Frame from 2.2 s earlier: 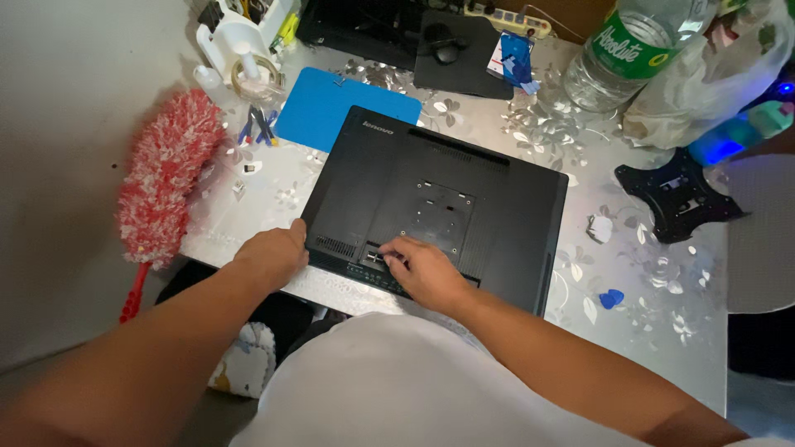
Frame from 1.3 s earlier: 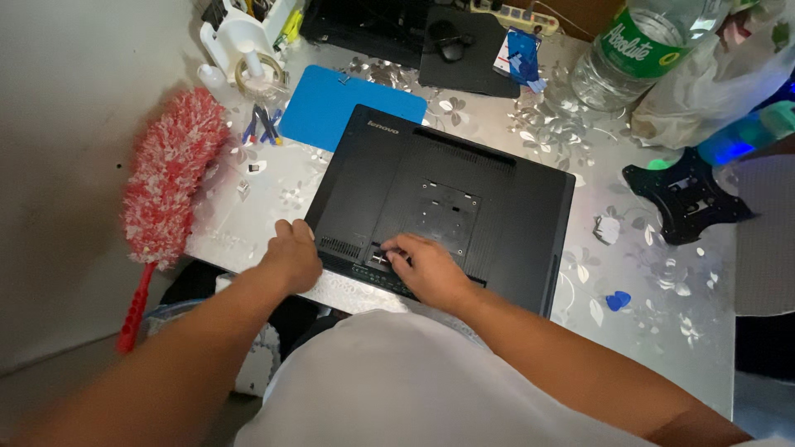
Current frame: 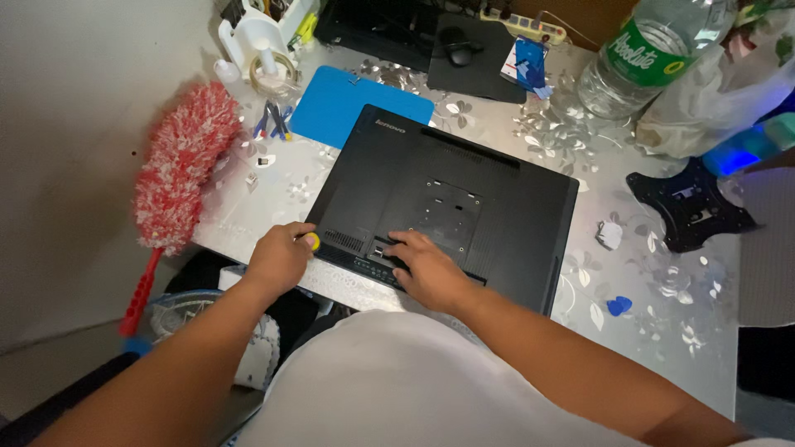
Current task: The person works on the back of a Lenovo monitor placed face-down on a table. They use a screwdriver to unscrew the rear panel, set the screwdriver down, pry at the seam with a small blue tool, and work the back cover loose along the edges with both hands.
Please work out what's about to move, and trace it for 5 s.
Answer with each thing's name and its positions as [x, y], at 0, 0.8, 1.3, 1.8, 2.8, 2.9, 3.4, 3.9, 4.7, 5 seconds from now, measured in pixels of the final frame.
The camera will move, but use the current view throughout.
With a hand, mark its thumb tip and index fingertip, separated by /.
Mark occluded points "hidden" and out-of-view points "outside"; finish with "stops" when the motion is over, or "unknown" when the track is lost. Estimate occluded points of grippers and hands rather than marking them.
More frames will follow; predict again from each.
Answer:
left hand: [314, 237]/[312, 228] [309, 242]/[309, 239] [305, 238]/[312, 227] [306, 237]/[317, 229] [304, 241]/[306, 228] [307, 240]/[303, 231] [307, 248]/[306, 233] [311, 254]/[312, 239] [306, 237]/[313, 232] [308, 237]/[305, 227]
right hand: [397, 274]/[387, 251] [398, 275]/[389, 255] [396, 276]/[390, 257] [397, 275]/[390, 253] [398, 271]/[390, 250] [398, 272]/[390, 251] [395, 270]/[390, 250] [395, 261]/[389, 246] [391, 244]/[383, 223] [392, 243]/[383, 223]

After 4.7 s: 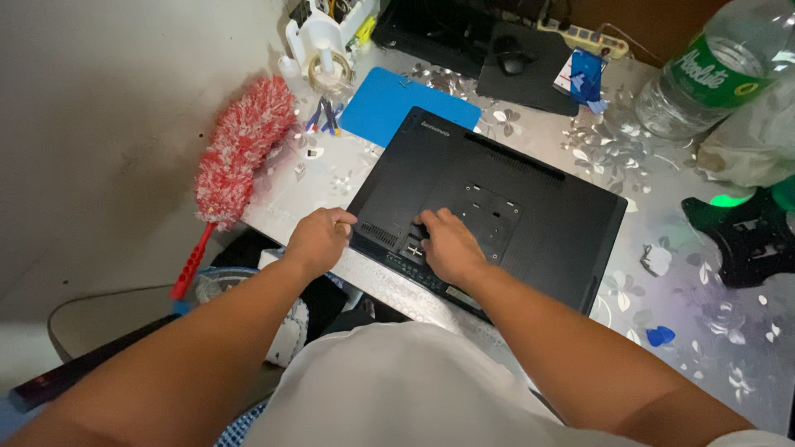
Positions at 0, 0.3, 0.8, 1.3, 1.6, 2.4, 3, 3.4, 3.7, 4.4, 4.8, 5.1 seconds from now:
stubby yellow and black screwdriver: [344, 226] [342, 225] [342, 229] [349, 243] [348, 233] [336, 227] [343, 228] stops
left hand: [343, 229]/[349, 225] [345, 228]/[343, 219] [348, 236]/[341, 227] [351, 234]/[345, 235] [346, 229]/[357, 223] [341, 234]/[339, 223] [347, 233]/[343, 223] [343, 235]/[342, 221] [345, 233]/[354, 214] [347, 239]/[335, 232] [344, 237]/[346, 223] [350, 230]/[356, 213]

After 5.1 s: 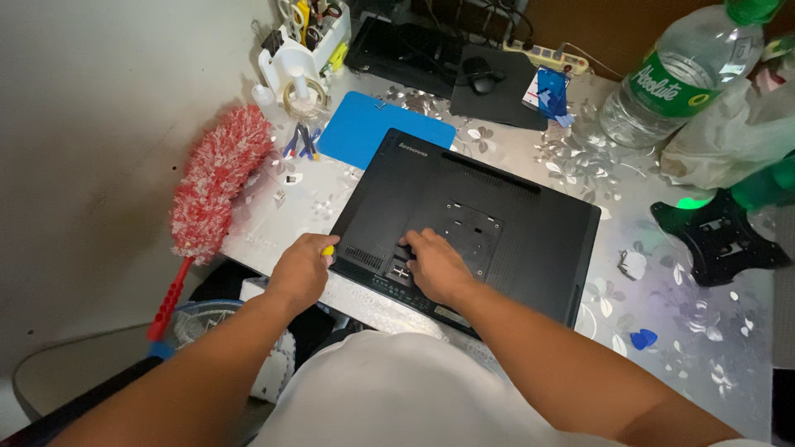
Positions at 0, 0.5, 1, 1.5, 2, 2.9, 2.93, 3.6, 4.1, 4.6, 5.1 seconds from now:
stubby yellow and black screwdriver: [327, 251] [326, 251] [325, 249] [323, 249] [321, 252] [324, 250] [323, 250] [322, 251] [317, 241] [398, 244] [448, 276]
left hand: [334, 254]/[339, 237] [327, 256]/[334, 234] [324, 256]/[332, 232] [329, 262]/[328, 237] [335, 258]/[314, 248] [327, 261]/[325, 241] [329, 260]/[321, 244] [330, 259]/[316, 247] [332, 246]/[310, 239] [414, 249]/[383, 248] [419, 285]/[415, 266]
right hand: [410, 264]/[403, 244] [410, 265]/[403, 244] [412, 264]/[404, 245] [410, 265]/[403, 245] [409, 265]/[403, 244] [410, 265]/[403, 245] [410, 265]/[403, 245] [411, 264]/[404, 244] [417, 273]/[411, 250] [399, 278]/[409, 238] [437, 293]/[458, 271]

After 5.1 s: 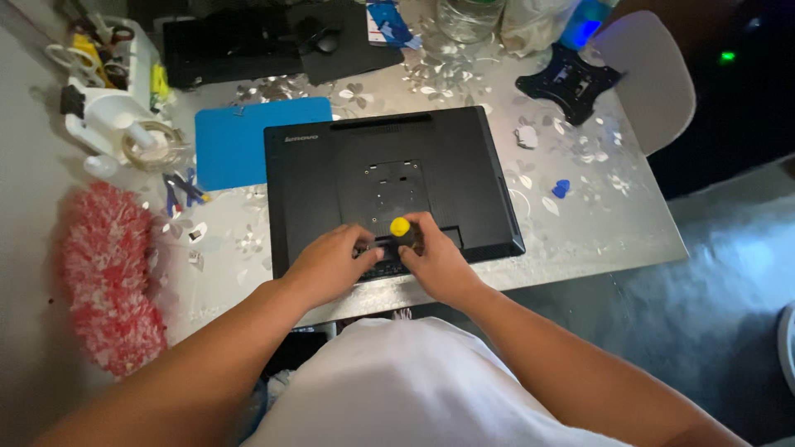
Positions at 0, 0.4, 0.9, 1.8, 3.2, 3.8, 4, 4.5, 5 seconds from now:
stubby yellow and black screwdriver: [402, 231] [419, 227] [457, 200] [533, 182] [550, 168] stops
left hand: [382, 254]/[368, 241] [373, 267]/[367, 255] [395, 249]/[388, 241] [450, 228]/[435, 220] [420, 271]/[408, 245] [402, 285]/[389, 261] [404, 273]/[395, 252] [392, 273]/[382, 215] [389, 274]/[377, 223]
right hand: [400, 251]/[406, 223] [414, 246]/[422, 219] [452, 220]/[459, 197] [532, 190]/[518, 176] [487, 217]/[489, 214] [459, 243]/[457, 222] [456, 248]/[452, 227] [479, 252]/[482, 221] [480, 250]/[483, 223]

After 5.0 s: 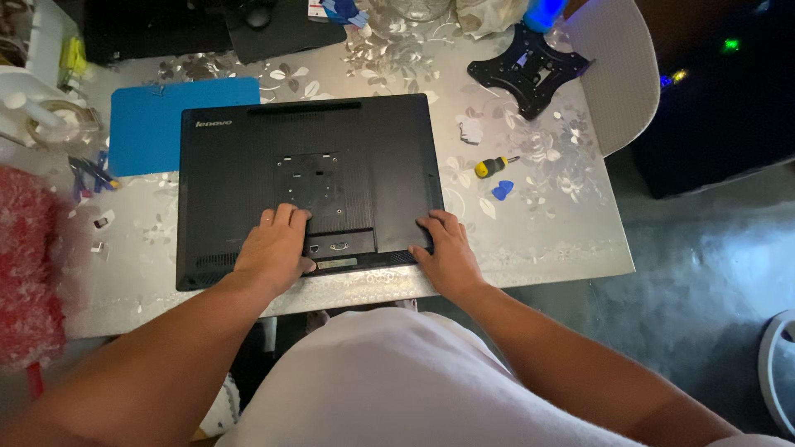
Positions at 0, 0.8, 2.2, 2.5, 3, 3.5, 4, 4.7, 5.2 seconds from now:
blue plastic pry pick: [499, 192] hidden [460, 201] [450, 199] [438, 191] [435, 193] [433, 196] hidden hidden
left hand: [313, 271]/[305, 217] [307, 270]/[295, 216] [312, 267]/[299, 219] [320, 263]/[300, 218] [350, 255]/[335, 204] stops
right hand: [415, 250]/[421, 221] [476, 205]/[483, 182] [457, 204]/[457, 190] [451, 203]/[452, 189] [435, 189]/[437, 187] [432, 184]/[433, 183] [431, 189]/[432, 185] [431, 183]/[435, 185] [431, 175]/[430, 172]

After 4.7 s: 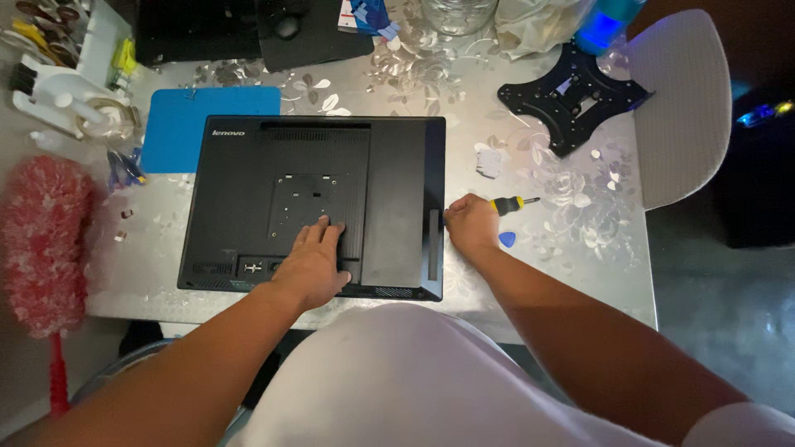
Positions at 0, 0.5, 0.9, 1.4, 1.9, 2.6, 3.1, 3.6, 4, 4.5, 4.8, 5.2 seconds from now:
blue plastic pry pick: [507, 238] [507, 238] [507, 238] [505, 243] [444, 244] hidden hidden hidden hidden [444, 198] hidden hidden
right hand: [446, 208]/[451, 211] [446, 201]/[446, 197] [470, 225]/[472, 220] [498, 229]/[516, 224] [447, 233]/[455, 229] [439, 217]/[444, 220] [448, 200]/[448, 206] [446, 185]/[448, 189] [448, 178]/[448, 183] [449, 192]/[451, 186] [449, 173]/[451, 172] [450, 152]/[450, 150]

